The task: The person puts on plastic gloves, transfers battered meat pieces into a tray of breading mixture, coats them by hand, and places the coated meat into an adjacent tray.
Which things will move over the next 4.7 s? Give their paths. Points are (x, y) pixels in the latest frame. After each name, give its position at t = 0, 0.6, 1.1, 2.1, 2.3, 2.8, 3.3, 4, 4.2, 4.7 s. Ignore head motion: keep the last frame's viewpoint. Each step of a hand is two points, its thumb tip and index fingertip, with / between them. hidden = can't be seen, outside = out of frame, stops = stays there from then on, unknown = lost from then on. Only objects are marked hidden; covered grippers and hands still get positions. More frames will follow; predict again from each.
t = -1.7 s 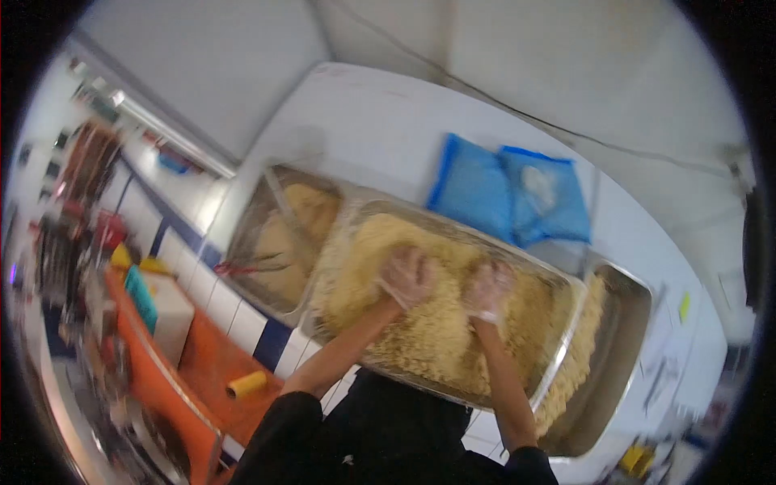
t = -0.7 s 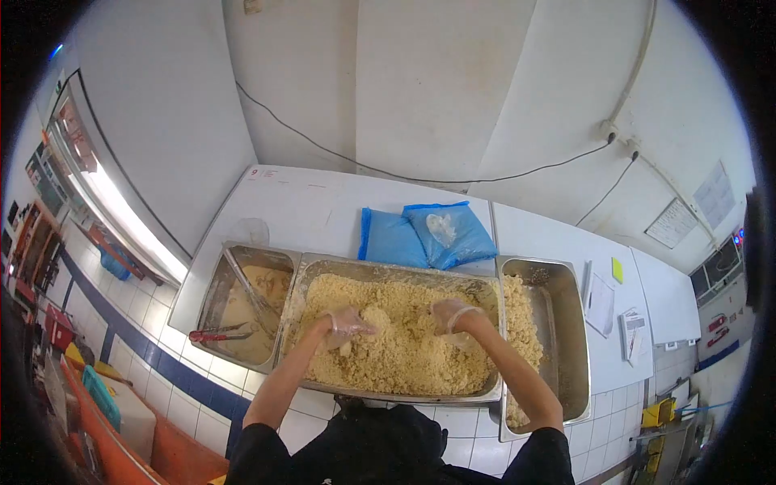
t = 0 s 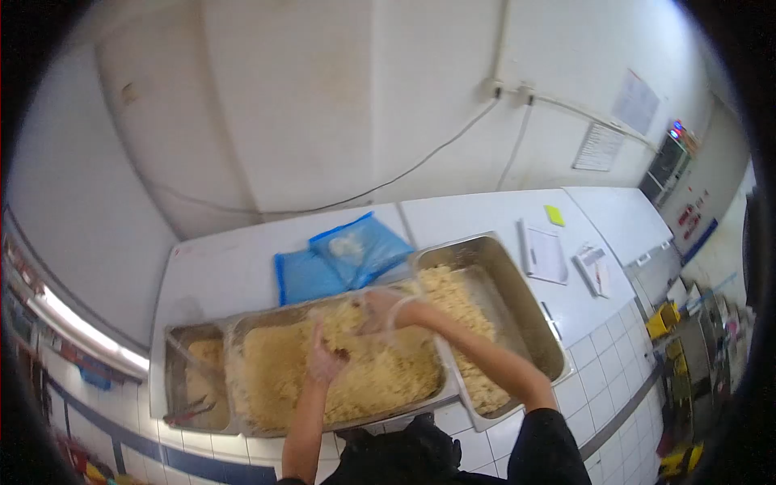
round translucent sieve: (184, 310) (184, 310) (184, 310) (184, 310) (184, 310) (184, 310) (184, 310) (184, 310) (191, 313) (200, 276)
breaded meat piece: (332, 332) (386, 346) (441, 360) (527, 374) stops
breaded meat piece: (350, 315) (443, 279) stops
left hand: (326, 320)/(342, 313) (401, 349)/(385, 344) (538, 373)/(532, 373) (291, 375)/(277, 359) (312, 387)/(301, 377) (304, 341)/(304, 341) (307, 350)/(306, 346) (176, 325)/(169, 320) (184, 328)/(187, 333) (197, 329)/(189, 294)
right hand: (357, 335)/(357, 307) (464, 275)/(463, 274) (527, 291)/(519, 300) (318, 390)/(322, 386) (375, 361)/(380, 356) (363, 331)/(373, 339) (361, 333)/(370, 337) (411, 368)/(423, 368) (394, 359)/(406, 365) (377, 356)/(383, 356)

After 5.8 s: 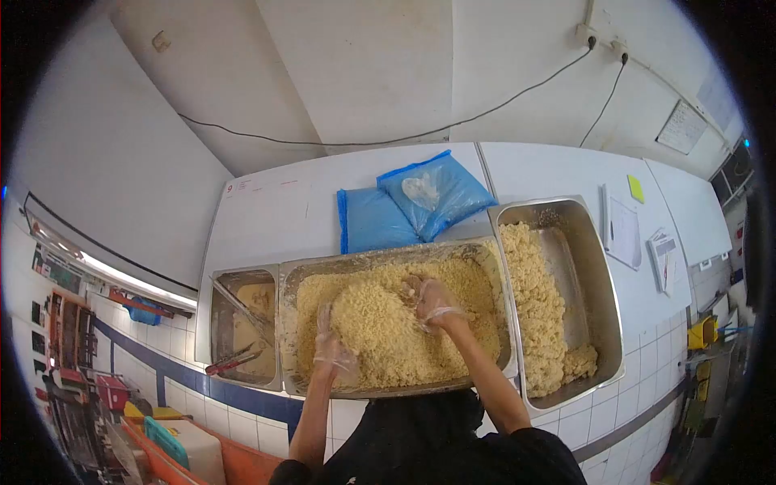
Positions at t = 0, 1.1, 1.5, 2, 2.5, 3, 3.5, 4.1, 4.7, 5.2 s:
round translucent sieve: (367, 315) (366, 315) (360, 316) (328, 308) (340, 320) (302, 333) (350, 322) (353, 311) (341, 305) (330, 305)
left hand: (344, 332)/(330, 308) (343, 335)/(339, 323) (341, 326)/(338, 319) (312, 334)/(313, 322) (332, 325)/(323, 313) (328, 341)/(314, 324) (343, 337)/(330, 323) (332, 332)/(329, 324) (323, 332)/(322, 326) (424, 331)/(411, 323)
right hand: (417, 296)/(416, 281) (439, 329)/(453, 305) (423, 327)/(430, 317) (400, 363)/(396, 337) (390, 367)/(394, 338) (411, 358)/(410, 337) (462, 337)/(476, 327) (451, 336)/(465, 322) (451, 335)/(466, 328) (435, 328)/(442, 322)

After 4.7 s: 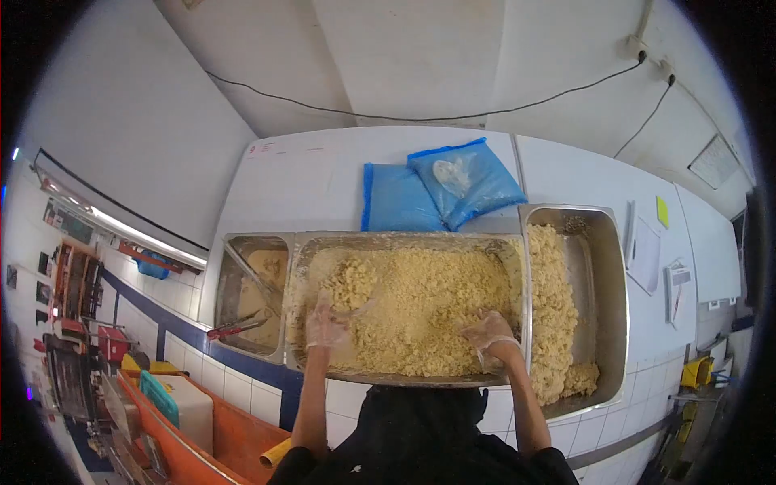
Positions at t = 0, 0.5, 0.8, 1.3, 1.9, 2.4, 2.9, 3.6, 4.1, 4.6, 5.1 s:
round translucent sieve: (353, 284) (342, 286) (342, 286) (342, 286) (338, 290) (356, 287) (353, 300) (376, 305) (354, 303) (357, 296) (382, 293)
left hand: (330, 308)/(330, 302) (434, 324)/(422, 312) (375, 294)/(365, 279) (403, 335)/(394, 330) (328, 306)/(323, 297) (344, 312)/(334, 293) (326, 317)/(322, 297) (351, 323)/(348, 306) (333, 325)/(331, 306) (333, 315)/(325, 295) (357, 311)/(355, 292)
right hand: (461, 332)/(476, 327) (446, 322)/(453, 316) (390, 283)/(390, 274) (457, 319)/(464, 305) (390, 292)/(384, 284) (455, 346)/(473, 344) (378, 346)/(382, 328) (453, 341)/(458, 330) (413, 314)/(412, 277) (431, 344)/(424, 331) (467, 340)/(485, 327)

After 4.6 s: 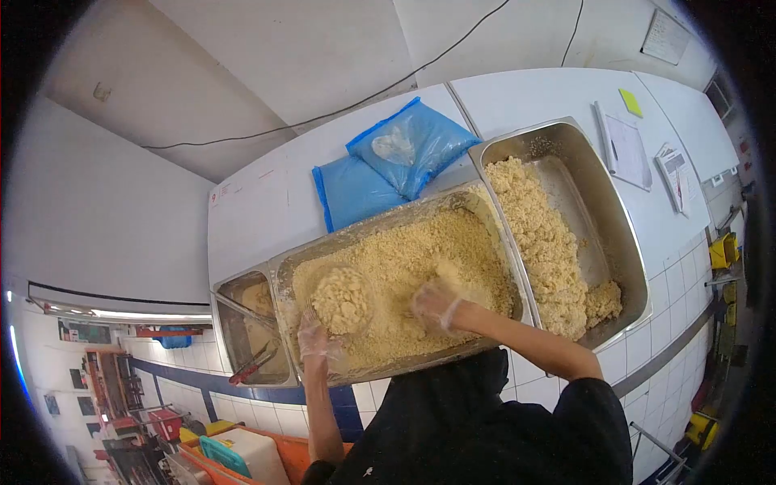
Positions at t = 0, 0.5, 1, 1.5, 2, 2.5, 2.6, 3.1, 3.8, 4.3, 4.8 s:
round translucent sieve: (339, 299) (361, 287) (368, 288) (375, 288) (349, 289) (365, 287) (377, 271) (411, 285) (458, 261) (476, 253) (461, 270)
left hand: (326, 325)/(313, 309) (347, 312)/(339, 295) (354, 314)/(341, 296) (357, 314)/(346, 297) (345, 314)/(335, 301) (342, 318)/(338, 303) (330, 318)/(332, 308) (372, 297)/(361, 301) (444, 287)/(435, 273) (393, 316)/(394, 296) (427, 277)/(420, 271)
right hand: (429, 321)/(418, 309) (454, 308)/(472, 286) (429, 322)/(444, 297) (428, 320)/(443, 293) (409, 337)/(417, 313) (392, 270)/(392, 252) (400, 266)/(398, 248) (444, 267)/(438, 252) (507, 245)/(494, 237) (523, 244)/(509, 233) (505, 251)/(498, 240)

